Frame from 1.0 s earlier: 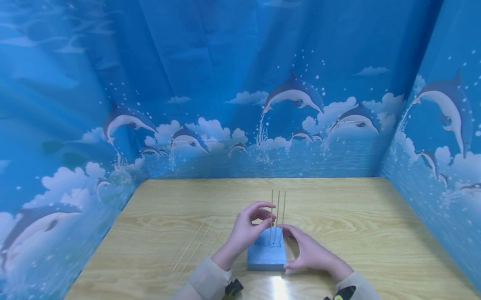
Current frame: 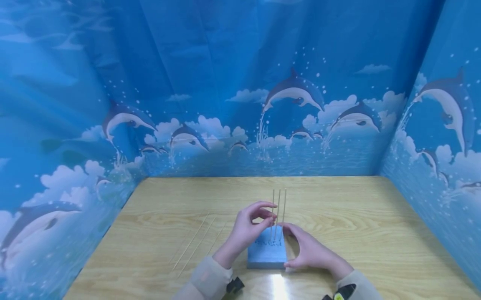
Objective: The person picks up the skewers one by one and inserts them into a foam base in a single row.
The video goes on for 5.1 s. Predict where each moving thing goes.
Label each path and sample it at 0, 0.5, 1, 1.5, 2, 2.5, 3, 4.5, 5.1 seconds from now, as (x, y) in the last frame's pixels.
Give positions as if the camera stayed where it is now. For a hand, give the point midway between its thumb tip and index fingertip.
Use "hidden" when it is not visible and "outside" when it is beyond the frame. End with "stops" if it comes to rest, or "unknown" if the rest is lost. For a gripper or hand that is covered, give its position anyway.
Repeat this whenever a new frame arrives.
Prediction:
left hand: (274, 213) (274, 212) (272, 211) (257, 201) (227, 199) (198, 203) (186, 210) (190, 229) (188, 230)

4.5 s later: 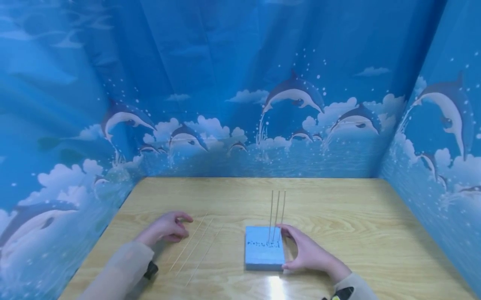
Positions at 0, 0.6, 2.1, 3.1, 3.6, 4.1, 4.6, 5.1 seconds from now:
thin bamboo skewer: (180, 242) (180, 241) (204, 206) (244, 201) (257, 207) (264, 211) (265, 215) (266, 216)
left hand: (188, 229) (187, 231) (204, 207) (246, 205) (258, 210) (266, 215) (267, 217) (267, 219)

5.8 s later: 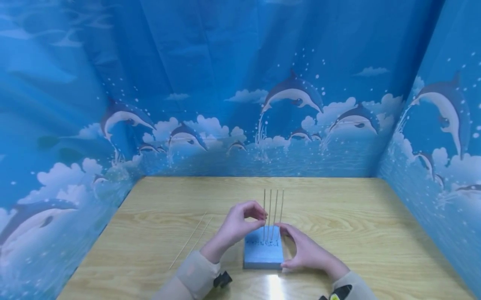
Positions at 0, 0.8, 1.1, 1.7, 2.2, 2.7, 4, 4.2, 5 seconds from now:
left hand: (266, 220) (267, 219) (267, 220) (266, 217) (258, 209) (237, 197) (197, 211) (195, 219) (192, 228)

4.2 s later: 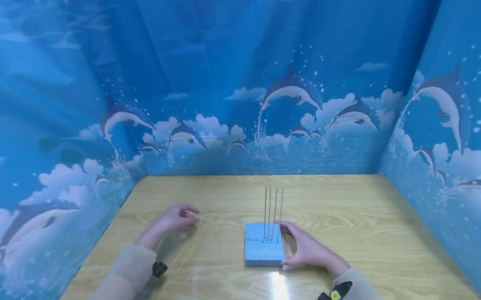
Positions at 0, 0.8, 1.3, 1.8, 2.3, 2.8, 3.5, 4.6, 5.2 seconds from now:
thin bamboo skewer: (186, 242) (186, 242) (186, 242) (186, 243) (187, 241) (187, 240) (185, 221) (208, 198) (233, 199)
left hand: (196, 218) (193, 227) (193, 231) (194, 232) (192, 232) (191, 231) (187, 215) (209, 196) (234, 200)

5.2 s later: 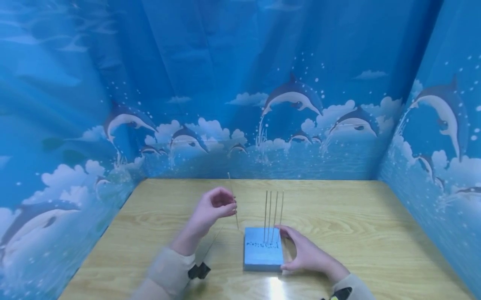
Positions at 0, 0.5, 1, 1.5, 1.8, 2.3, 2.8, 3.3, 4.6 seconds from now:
thin bamboo skewer: (234, 202) (250, 210) (257, 212) (260, 215) stops
left hand: (235, 203) (250, 210) (257, 212) (261, 216) stops

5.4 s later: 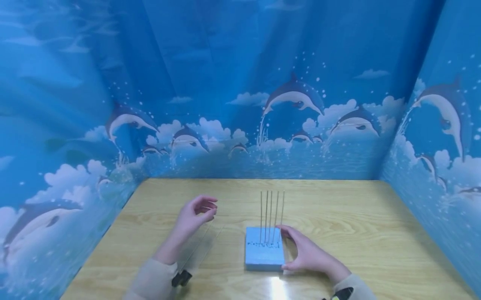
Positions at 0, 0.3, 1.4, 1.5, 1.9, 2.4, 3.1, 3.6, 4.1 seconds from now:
left hand: (216, 206) (202, 204) (198, 228) (197, 227) (196, 229) (198, 233) (201, 236) stops

